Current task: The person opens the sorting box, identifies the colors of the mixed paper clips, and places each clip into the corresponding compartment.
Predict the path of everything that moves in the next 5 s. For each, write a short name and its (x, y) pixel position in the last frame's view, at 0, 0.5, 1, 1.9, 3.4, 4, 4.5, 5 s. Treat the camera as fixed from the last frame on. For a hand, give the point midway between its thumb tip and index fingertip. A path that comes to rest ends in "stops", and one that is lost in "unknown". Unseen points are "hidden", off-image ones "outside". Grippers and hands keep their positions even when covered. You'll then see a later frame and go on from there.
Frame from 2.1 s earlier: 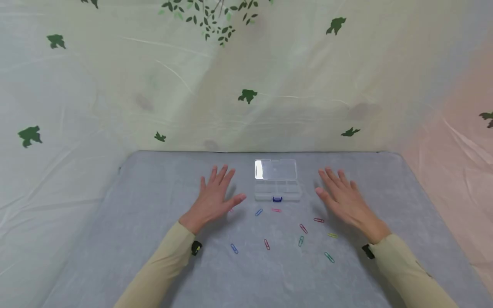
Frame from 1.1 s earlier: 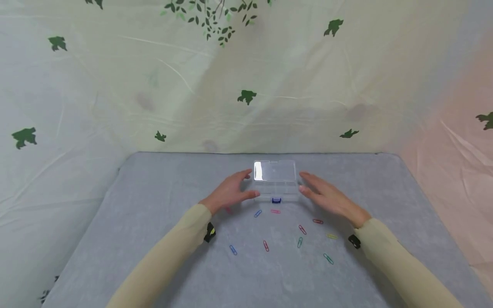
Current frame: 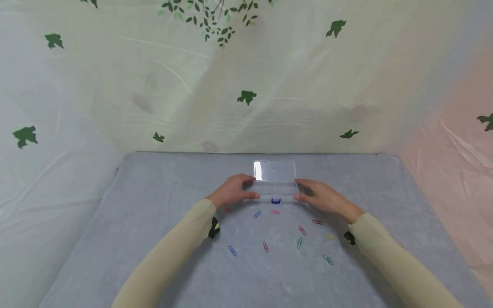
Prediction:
yellow paper clip: (331, 237) (331, 237) (331, 237) (331, 237) (331, 238) (330, 234) (324, 217) (316, 200)
right hand: (295, 188) (294, 185) (294, 189) (324, 200) (331, 239) (333, 233) (328, 218) (318, 202)

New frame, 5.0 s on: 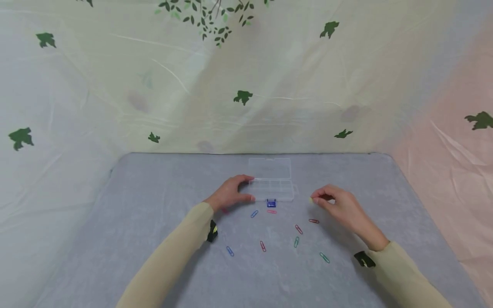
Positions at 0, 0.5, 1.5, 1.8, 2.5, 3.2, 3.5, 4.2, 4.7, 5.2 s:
yellow paper clip: (311, 198) (299, 184) (288, 181) (287, 183) stops
right hand: (314, 200) (302, 186) (290, 182) (289, 183) (295, 180) (304, 198) (308, 203) (313, 216) (314, 220) (313, 222)

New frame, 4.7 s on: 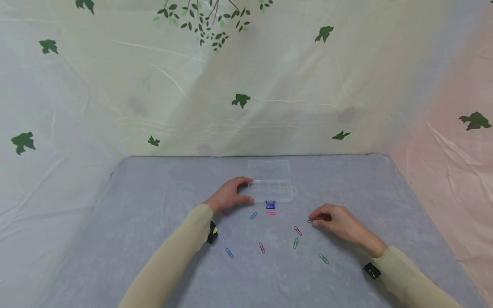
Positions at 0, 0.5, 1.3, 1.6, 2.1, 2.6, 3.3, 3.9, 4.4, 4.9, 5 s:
red paper clip: (311, 222) (311, 221) (310, 217) (309, 209) (302, 200) (291, 191) (283, 189) (281, 192) stops
right hand: (312, 221) (312, 223) (313, 217) (312, 211) (304, 201) (295, 192) (286, 189) (285, 193) (285, 192) (292, 193) (295, 197)

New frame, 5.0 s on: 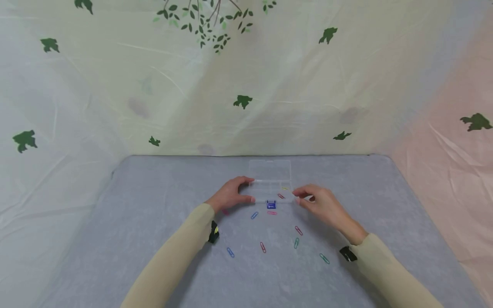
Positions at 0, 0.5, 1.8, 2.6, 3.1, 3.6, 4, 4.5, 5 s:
red paper clip: (299, 230) (299, 230) (298, 230) (297, 231) (299, 221) (298, 209) (295, 200) (288, 189) (284, 187)
right hand: (296, 198) (300, 211) (298, 232) (300, 233) (302, 224) (301, 212) (298, 202) (292, 191) (288, 190)

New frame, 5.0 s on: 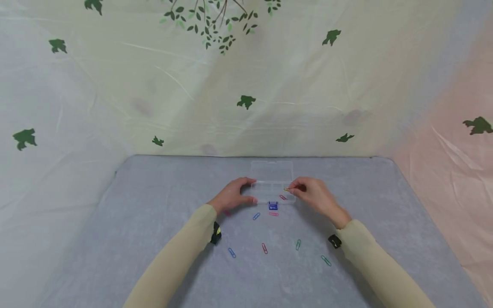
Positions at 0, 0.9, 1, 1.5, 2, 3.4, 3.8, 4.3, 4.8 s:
green paper clip: (326, 260) (326, 260) (326, 260) (326, 260) (326, 260) (327, 261) (326, 261) (325, 261) (327, 249)
right hand: (291, 192) (295, 194) (299, 195) (313, 212) (323, 231) (327, 263) (325, 264) (328, 263) (330, 251)

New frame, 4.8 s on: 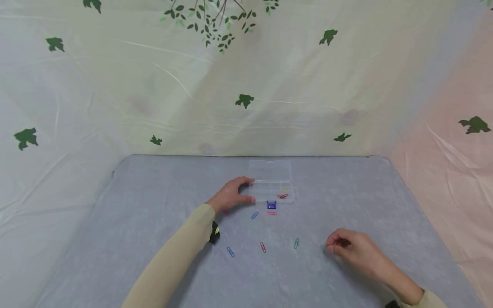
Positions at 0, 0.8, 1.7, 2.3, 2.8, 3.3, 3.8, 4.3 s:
green paper clip: (325, 246) (320, 224) (305, 205) (295, 192) (287, 185) (281, 182) (278, 184) (276, 187)
right hand: (328, 248) (322, 226) (310, 207) (299, 194) (290, 186) (284, 183) (281, 184) (280, 184)

